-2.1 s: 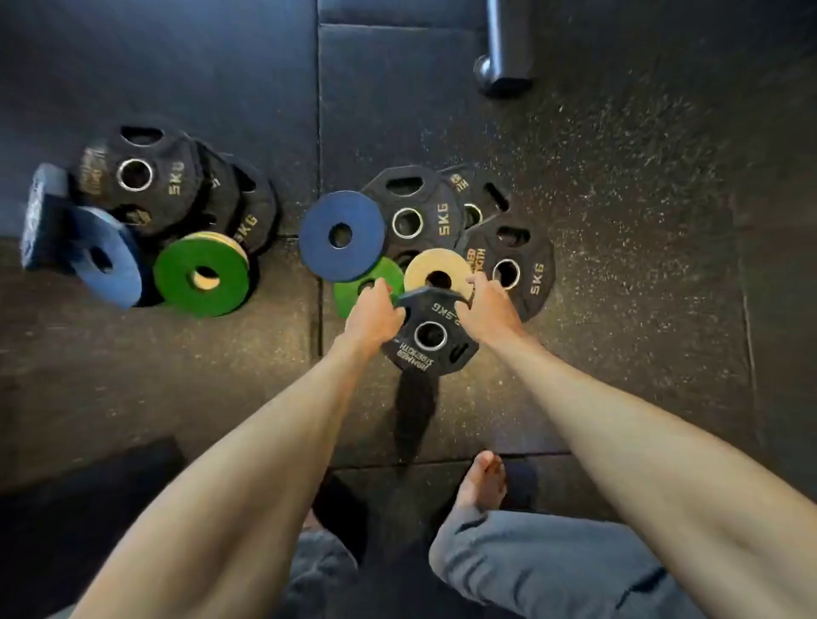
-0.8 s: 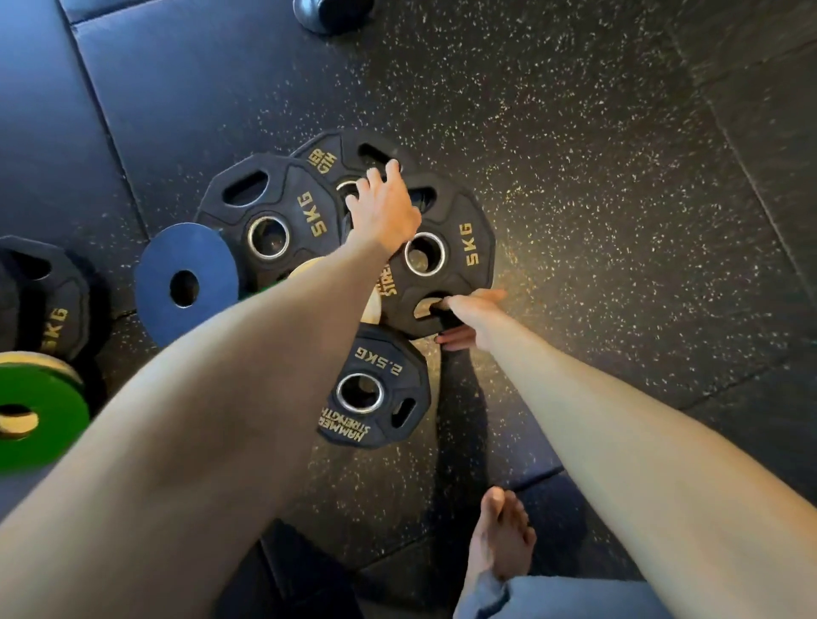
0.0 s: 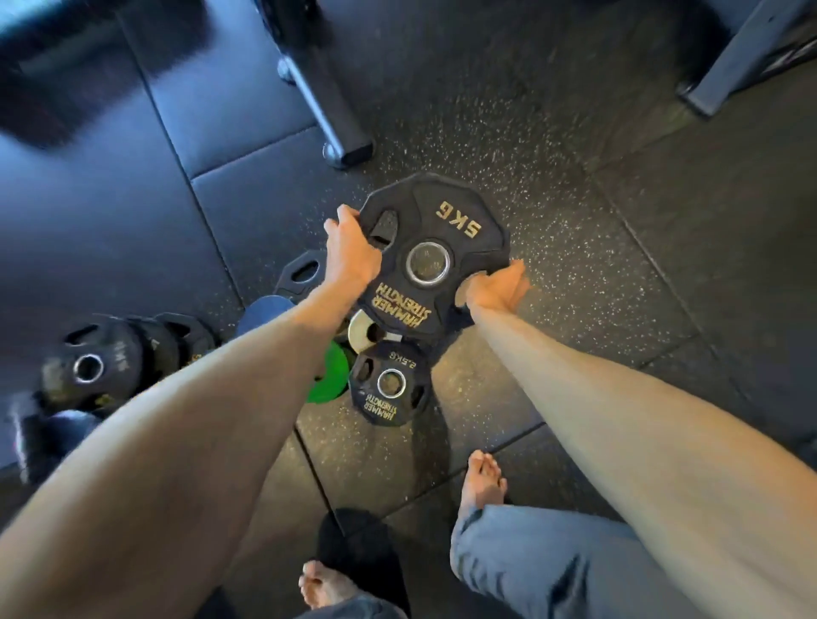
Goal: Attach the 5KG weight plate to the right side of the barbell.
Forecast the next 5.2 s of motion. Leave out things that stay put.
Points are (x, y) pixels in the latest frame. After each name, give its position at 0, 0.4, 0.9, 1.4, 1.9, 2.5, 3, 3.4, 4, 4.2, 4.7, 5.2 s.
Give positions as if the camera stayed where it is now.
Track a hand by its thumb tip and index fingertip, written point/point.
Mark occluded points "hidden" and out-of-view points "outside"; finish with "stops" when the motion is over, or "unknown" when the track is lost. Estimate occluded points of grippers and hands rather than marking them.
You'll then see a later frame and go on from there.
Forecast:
black 5KG weight plate: (429, 262) outside hidden hidden hidden hidden hidden hidden hidden hidden hidden hidden
left hand: (371, 244)/(358, 219) outside unknown
right hand: (486, 276)/(503, 266) outside unknown

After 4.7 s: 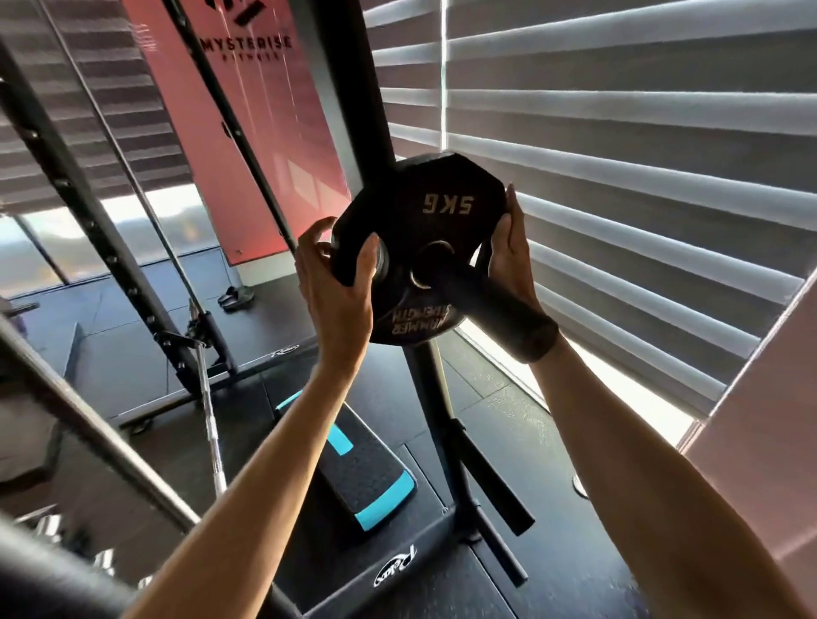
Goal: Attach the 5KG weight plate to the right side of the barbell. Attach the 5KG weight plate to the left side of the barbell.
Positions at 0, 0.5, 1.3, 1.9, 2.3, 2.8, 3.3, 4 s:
left hand: (367, 238)/(334, 226) (324, 310)/(322, 312) outside outside outside outside outside outside
right hand: (472, 232)/(501, 196) (460, 321)/(457, 324) outside outside outside outside outside outside

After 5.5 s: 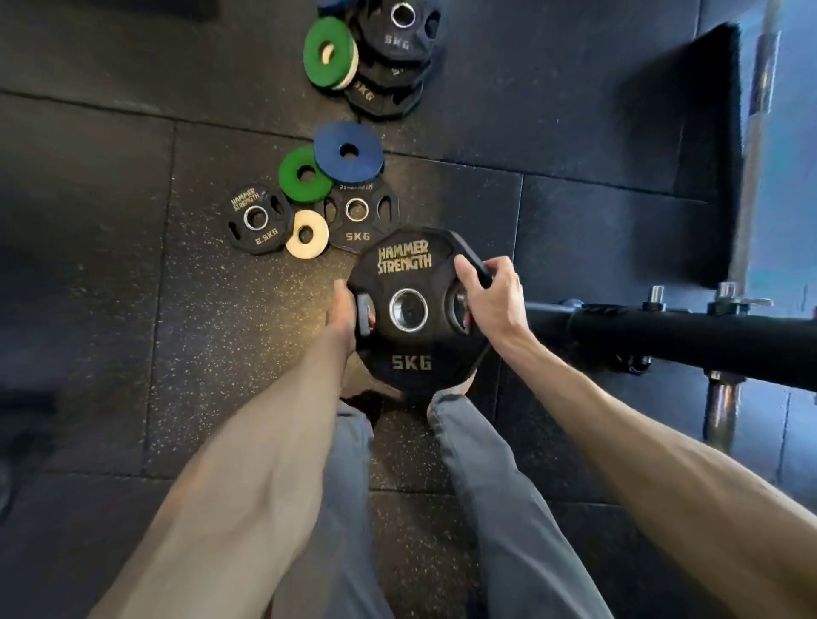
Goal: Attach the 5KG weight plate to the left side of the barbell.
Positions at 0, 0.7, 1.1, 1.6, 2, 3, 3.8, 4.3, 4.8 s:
black 5KG weight plate: (410, 310) outside hidden hidden hidden hidden hidden hidden hidden

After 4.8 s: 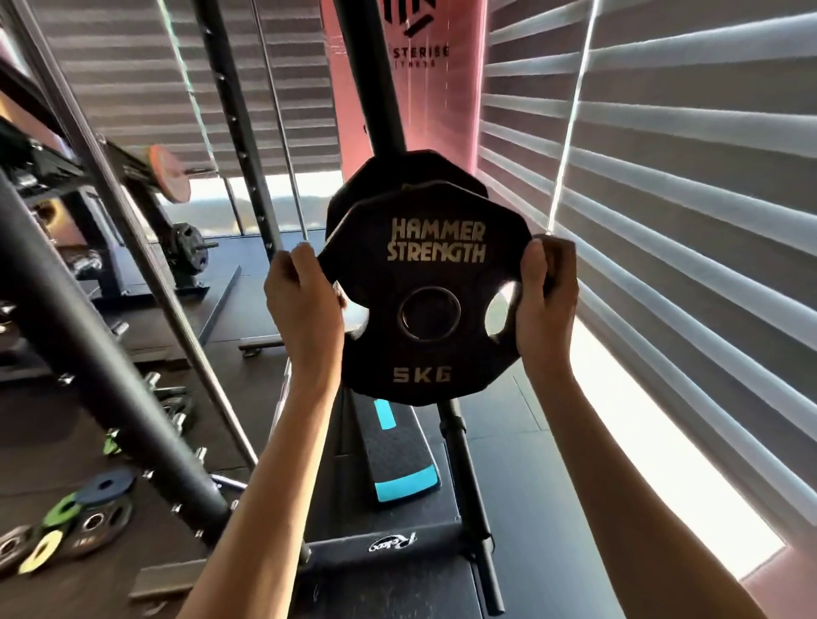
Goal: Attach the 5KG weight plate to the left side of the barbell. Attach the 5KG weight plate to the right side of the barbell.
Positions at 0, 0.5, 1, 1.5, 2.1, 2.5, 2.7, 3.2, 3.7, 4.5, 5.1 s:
black 5KG weight plate: (429, 303) (417, 253) (412, 248) (295, 250) stops
left hand: (307, 254)/(322, 280) (301, 231)/(283, 214) (300, 231)/(295, 216) (298, 267)/(305, 276) (145, 606)/(158, 614) outside outside outside outside (24, 524)/(26, 527) (71, 539)/(71, 548)
right hand: (531, 247)/(515, 251) (489, 200)/(522, 169) (478, 184)/(510, 157) (496, 256)/(506, 240) (241, 532)/(250, 553) outside outside outside outside (64, 504)/(69, 511) (112, 516)/(136, 505)

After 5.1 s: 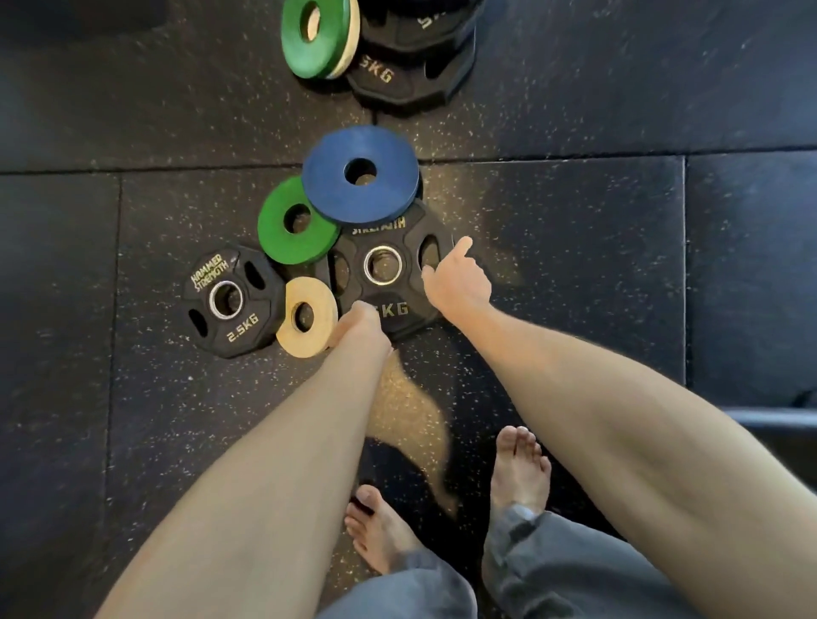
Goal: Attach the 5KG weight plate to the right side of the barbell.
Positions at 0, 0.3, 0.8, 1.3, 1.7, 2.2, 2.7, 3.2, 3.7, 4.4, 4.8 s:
black 5KG weight plate: (384, 265) (384, 266) (371, 262) (421, 317) hidden hidden hidden hidden hidden hidden hidden
left hand: (362, 307)/(360, 317) (383, 325)/(378, 308) (343, 297)/(354, 321) (368, 329)/(368, 330) unknown
right hand: (433, 266)/(473, 239) (442, 268)/(461, 244) (421, 263)/(465, 243) (499, 289)/(557, 303) unknown

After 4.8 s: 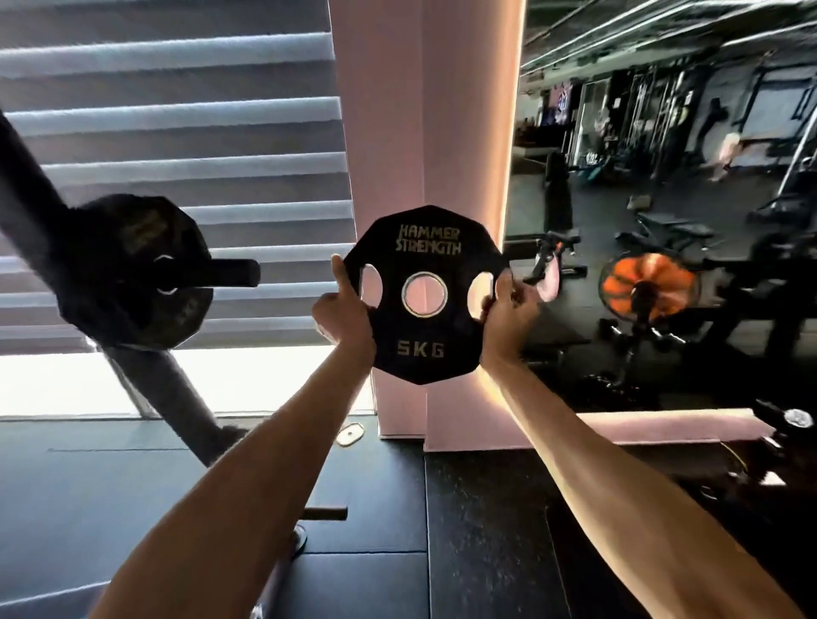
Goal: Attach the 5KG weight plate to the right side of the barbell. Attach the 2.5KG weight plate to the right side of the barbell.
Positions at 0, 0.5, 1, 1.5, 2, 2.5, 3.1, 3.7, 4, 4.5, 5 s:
black 5KG weight plate: (424, 295) (375, 255) (336, 255) (294, 256) (247, 281) (216, 281) (156, 282) (149, 274) (149, 274) hidden hidden
left hand: (335, 260)/(359, 308) (306, 227)/(329, 263) (283, 239)/(301, 258) (266, 237)/(282, 256) (216, 280)/(197, 299) (183, 287)/(169, 301) (102, 291)/(40, 317) (160, 461)/(181, 449) outside outside unknown
right hand: (503, 272)/(495, 281) (434, 234)/(427, 240) (383, 220)/(374, 233) (331, 212)/(323, 230) (286, 219)/(284, 242) (257, 225)/(245, 235) (213, 232)/(202, 221) (233, 350)/(229, 375) (249, 536)/(269, 533) outside outside

